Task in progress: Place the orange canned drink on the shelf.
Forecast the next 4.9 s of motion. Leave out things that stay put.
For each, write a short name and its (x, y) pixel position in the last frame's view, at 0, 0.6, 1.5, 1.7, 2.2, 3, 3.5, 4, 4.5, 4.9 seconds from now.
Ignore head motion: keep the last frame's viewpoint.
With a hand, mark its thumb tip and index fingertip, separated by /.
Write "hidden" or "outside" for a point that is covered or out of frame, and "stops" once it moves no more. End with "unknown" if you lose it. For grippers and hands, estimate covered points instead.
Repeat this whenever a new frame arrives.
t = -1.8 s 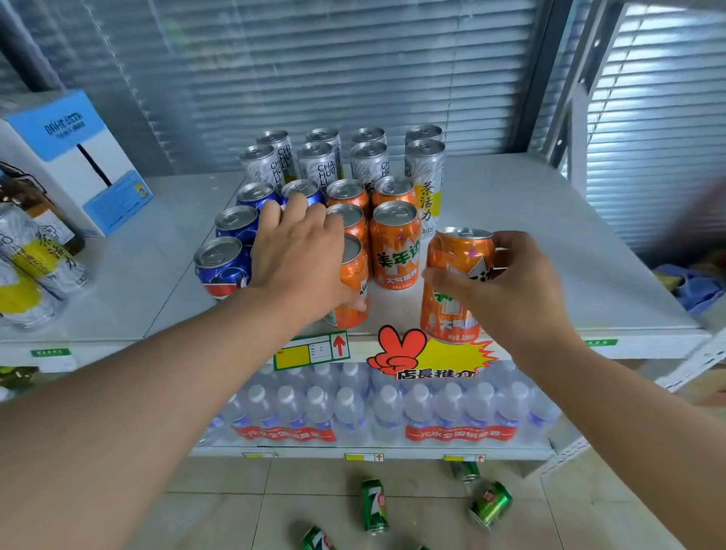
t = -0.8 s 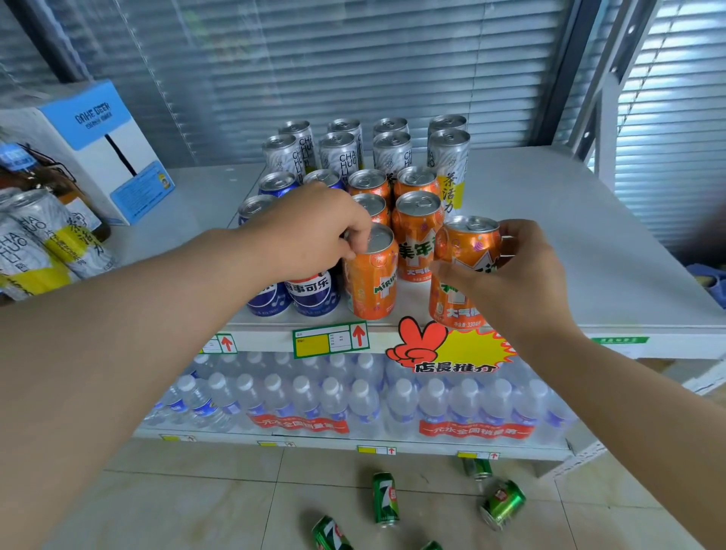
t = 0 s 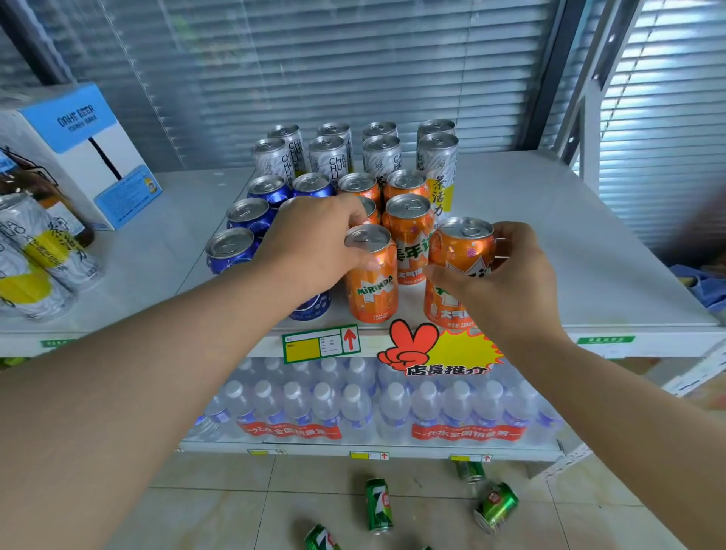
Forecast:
orange Mirinda can: (371, 276) (373, 276) (364, 280) (364, 279) (361, 279) (351, 278) (352, 278) (355, 278) (348, 269) (348, 269)
orange Mirinda can: (458, 272) (454, 269) (441, 272) (438, 271) (416, 273) (443, 270) (407, 274) stops
left hand: (382, 262)/(365, 222) (381, 268)/(373, 202) (382, 279)/(365, 243) (366, 278)/(363, 246) (353, 277)/(351, 254) (369, 268)/(346, 220) (371, 269)/(354, 228) (372, 266)/(355, 219) (328, 283)/(320, 260) (285, 454)/(288, 455)
right hand: (429, 263)/(482, 226) (421, 269)/(476, 230) (431, 298)/(454, 246) (425, 296)/(453, 247) (406, 298)/(435, 249) (433, 293)/(455, 250) (397, 297)/(421, 251) (393, 302)/(434, 249) (463, 290)/(468, 270) (396, 431)/(388, 431)

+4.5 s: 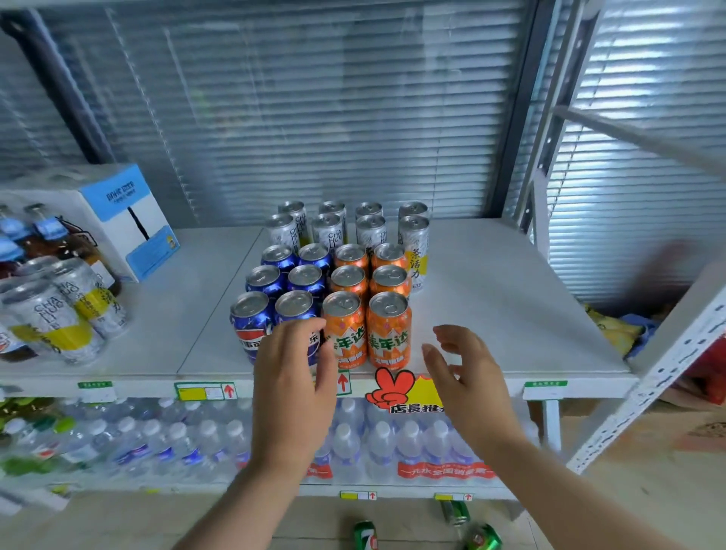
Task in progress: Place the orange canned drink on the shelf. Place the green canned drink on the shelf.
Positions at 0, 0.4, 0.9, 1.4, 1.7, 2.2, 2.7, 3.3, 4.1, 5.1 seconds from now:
green 7UP can: outside outside outside outside outside outside (311, 506) (424, 347) (455, 302) (435, 281)
green 7UP can: (364, 536) (364, 536) (364, 536) outside outside (354, 548) (385, 493) (552, 354) (530, 292) (494, 288)
left hand: (329, 342)/(324, 326) (289, 480)/(291, 480) outside outside outside outside (334, 480)/(308, 479) (476, 321)/(421, 310) (476, 318)/(448, 280) (440, 282)/(439, 251)
right hand: (426, 347)/(431, 330) (378, 459)/(372, 460) outside (360, 542)/(377, 547) outside/(370, 545) (341, 543)/outside (366, 484)/(398, 511) (516, 340)/(543, 373) (508, 285)/(524, 298) (470, 296)/(503, 278)

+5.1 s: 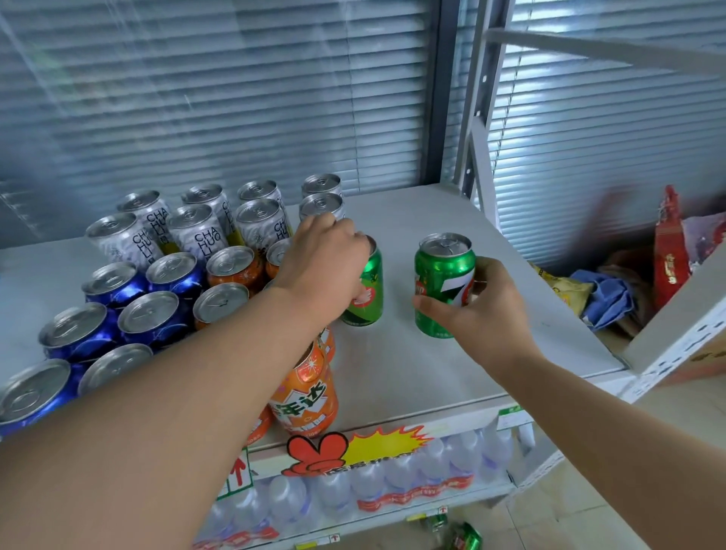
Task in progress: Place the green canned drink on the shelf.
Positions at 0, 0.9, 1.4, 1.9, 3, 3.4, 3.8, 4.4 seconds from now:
green 7UP can: (363, 284) (358, 284) (356, 283) (356, 280) (353, 267) stops
green 7UP can: (444, 286) (406, 267) stops
tall silver and yellow can: (321, 209) (321, 209) (321, 209) (321, 209) (321, 209) (296, 206) (297, 209) (304, 211)
left hand: (370, 286)/(363, 241) (373, 271)/(358, 244) (372, 272)/(352, 246) (362, 274)/(349, 240) (304, 195)/(300, 177) (302, 209)/(310, 207) (302, 207)/(305, 214) (330, 201)/(318, 182)
right hand: (413, 300)/(454, 267) (398, 300)/(427, 250) (393, 306)/(426, 261) (401, 304)/(422, 264) (347, 143)/(366, 139) (301, 176)/(318, 175) (300, 184)/(309, 178) (393, 153)/(392, 155)

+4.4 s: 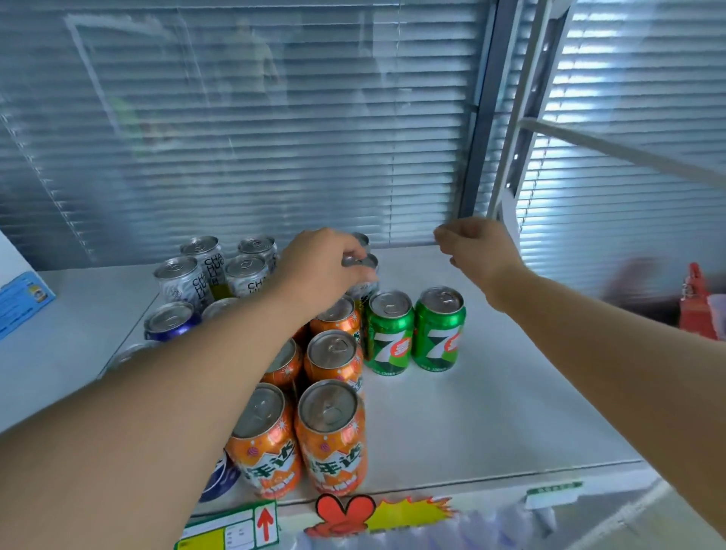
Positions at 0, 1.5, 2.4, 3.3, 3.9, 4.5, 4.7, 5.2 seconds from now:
green 7UP can: hidden outside outside (496, 456) (441, 408) (427, 401) (425, 401) (418, 402)
green 7UP can: hidden outside outside outside (606, 505) (594, 489) (589, 477) (568, 446)
left hand: (379, 268)/(368, 248) outside outside (531, 480)/(466, 378) (458, 437)/(407, 356) (429, 386)/(428, 353) (425, 389)/(418, 361) (421, 401)/(420, 353)
right hand: (436, 227)/(435, 228) outside outside outside (548, 521)/(588, 475) (536, 505)/(578, 454) (531, 490)/(574, 443) (510, 455)/(555, 413)

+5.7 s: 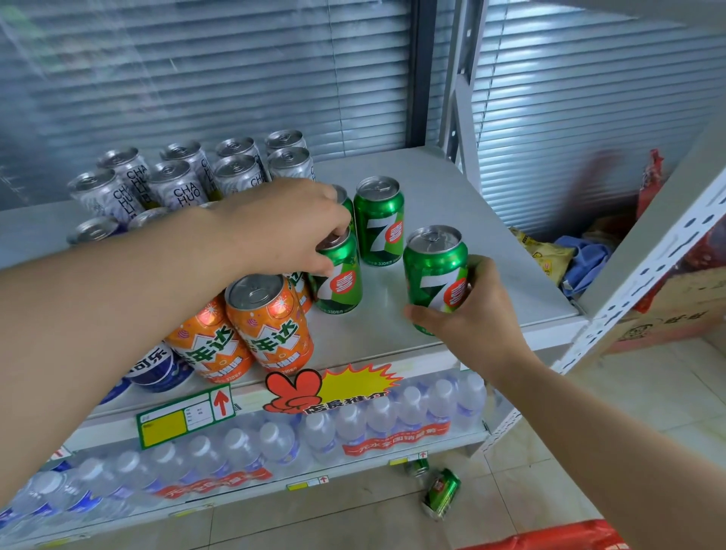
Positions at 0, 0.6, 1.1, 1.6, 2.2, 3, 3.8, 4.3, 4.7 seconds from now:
green 7UP can: (436, 279) (398, 261) (389, 252) (386, 252) (393, 250) stops
green 7UP can: (419, 466) (419, 466) (419, 466) (419, 466) (419, 466) (419, 466) (415, 457) (385, 499) (370, 536)
green 7UP can: (441, 492) (441, 492) (441, 492) (441, 492) (441, 492) (441, 492) (444, 492) (418, 516) (437, 524)
left hand: (337, 270)/(340, 234) (338, 271)/(341, 234) (339, 265)/(343, 229) (339, 266)/(343, 228) (409, 252)/(390, 231) (395, 534)/(382, 542) (429, 450)/(411, 456) (398, 499)/(382, 490) (381, 543)/(361, 515)
right hand: (403, 309)/(449, 263) (390, 304)/(417, 252) (384, 293)/(406, 252) (376, 291)/(404, 250) (447, 289)/(456, 275) (453, 542)/(449, 544) (433, 491)/(459, 508) (404, 507)/(410, 524) (420, 524)/(432, 535)

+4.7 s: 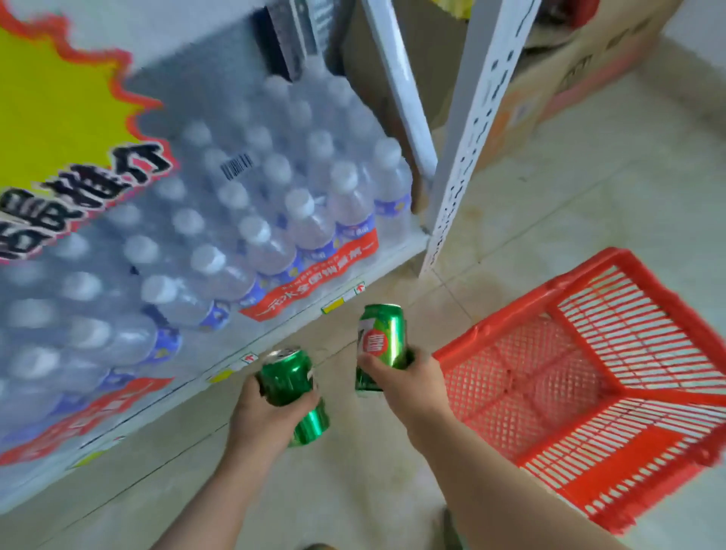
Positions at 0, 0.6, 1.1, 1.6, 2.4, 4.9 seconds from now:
green 7UP can: (381, 347) outside hidden hidden hidden hidden

